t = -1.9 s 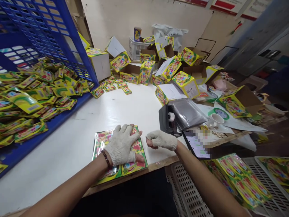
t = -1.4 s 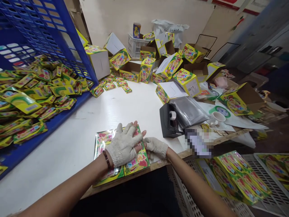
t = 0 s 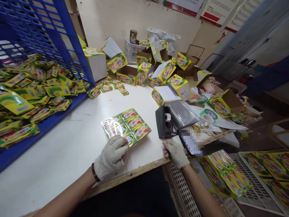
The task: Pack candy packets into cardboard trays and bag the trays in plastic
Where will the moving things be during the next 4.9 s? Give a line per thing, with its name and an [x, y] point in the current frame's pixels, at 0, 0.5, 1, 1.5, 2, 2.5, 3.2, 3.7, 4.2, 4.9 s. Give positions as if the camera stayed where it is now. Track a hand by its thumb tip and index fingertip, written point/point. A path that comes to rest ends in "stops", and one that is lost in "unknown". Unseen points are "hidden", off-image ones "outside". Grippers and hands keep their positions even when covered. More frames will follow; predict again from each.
plastic-wrapped tray of candy packets: [126, 128] [127, 128] [125, 126] [121, 126] [121, 129] [124, 122] stops
left hand: [126, 149]/[127, 153] [127, 152]/[134, 146] [132, 144]/[132, 144] [107, 142]/[111, 134] [106, 151]/[110, 151] [123, 144]/[126, 143] [120, 144]/[123, 147] [119, 148]/[130, 137] [124, 143]/[125, 144] [114, 140]/[118, 139]
right hand: [161, 141]/[165, 146] [135, 144]/[138, 152] [137, 132]/[140, 139] [130, 127]/[131, 117] [153, 129]/[155, 121] [174, 130]/[173, 132] [161, 144]/[165, 148] [129, 138]/[133, 145] [138, 138]/[137, 135] [147, 140]/[137, 135]

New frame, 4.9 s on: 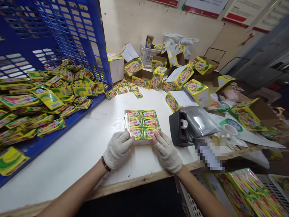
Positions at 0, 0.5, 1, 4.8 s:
left hand: [130, 141]/[133, 141] [134, 137]/[137, 140] [136, 136]/[138, 138] [111, 134]/[108, 125]
right hand: [161, 146]/[152, 139] [192, 136]/[189, 139] unknown

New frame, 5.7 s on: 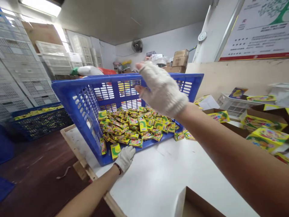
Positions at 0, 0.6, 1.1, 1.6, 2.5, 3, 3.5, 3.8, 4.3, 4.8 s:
large blue plastic crate: [126, 108] [130, 103] [138, 104] [121, 107] [144, 113] stops
yellow-green candy packet: hidden hidden hidden hidden hidden [164, 185] [182, 197] [196, 209] outside hidden
right hand: [139, 86]/[137, 70] [156, 105]/[158, 104] [189, 139]/[190, 140] [142, 86]/[143, 82] outside outside outside outside/[203, 203] outside outside

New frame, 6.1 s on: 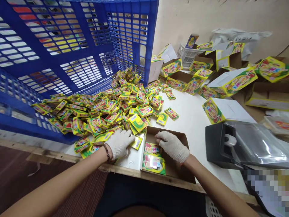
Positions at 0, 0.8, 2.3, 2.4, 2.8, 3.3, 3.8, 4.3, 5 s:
yellow-green candy packet: [135, 142] [133, 138] [136, 154] [134, 153] [144, 148] [150, 148] [149, 148] [149, 148] hidden
yellow-green candy packet: hidden hidden hidden hidden hidden [126, 124] [139, 131] [155, 131] [150, 138]
left hand: [128, 146]/[133, 140] [131, 142]/[133, 136] [137, 155]/[140, 147] [131, 160]/[134, 143] [141, 151]/[146, 143] [130, 128]/[126, 116] [132, 122]/[132, 127] [147, 126]/[150, 126] [161, 171]/[148, 161]
right hand: [158, 139]/[154, 138] [150, 136]/[143, 136] [163, 161]/[159, 151] [163, 163]/[159, 152] [157, 148]/[150, 134] [159, 144]/[157, 141] [157, 140]/[156, 141] [157, 135]/[153, 127] [152, 133]/[148, 133]

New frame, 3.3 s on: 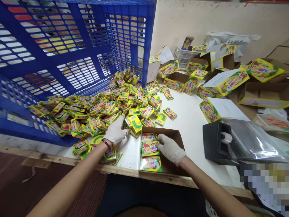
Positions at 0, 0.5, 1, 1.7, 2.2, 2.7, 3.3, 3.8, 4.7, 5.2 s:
yellow-green candy packet: [125, 125] [139, 131] [154, 132] [150, 138] [147, 140] [149, 136] stops
yellow-green candy packet: [101, 140] [101, 140] [101, 140] [101, 140] [104, 141] [136, 149] [175, 158] [168, 167] stops
yellow-green candy packet: hidden hidden hidden hidden hidden hidden hidden [116, 135] [186, 131] [178, 146]
left hand: [129, 129]/[125, 117] [132, 122]/[132, 128] [147, 126]/[150, 126] [161, 170]/[149, 161] [101, 146]/[107, 138] unknown
right hand: [158, 144]/[156, 141] [157, 140]/[155, 141] [157, 135]/[153, 127] [151, 133]/[147, 133] [152, 141]/[146, 139] [153, 134]/[149, 133] [182, 151]/[177, 154] [165, 169]/[165, 165] [187, 123]/[178, 134] [181, 144]/[177, 143]

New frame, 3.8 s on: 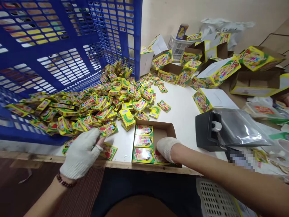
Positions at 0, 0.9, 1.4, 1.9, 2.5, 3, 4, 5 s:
yellow-green candy packet: [107, 130] [175, 121] [169, 137] [162, 143] stops
yellow-green candy packet: [107, 151] [107, 151] [108, 152] [108, 152] [142, 123] [146, 132] [144, 129] [144, 129]
left hand: [105, 138]/[102, 140] [164, 137]/[167, 132] unknown
right hand: [159, 159]/[158, 155] [176, 113]/[168, 125] [173, 135]/[170, 134] [166, 143]/[160, 141] [151, 120]/[150, 115] [165, 127]/[162, 124] [169, 126]/[163, 125] [144, 107]/[139, 103]

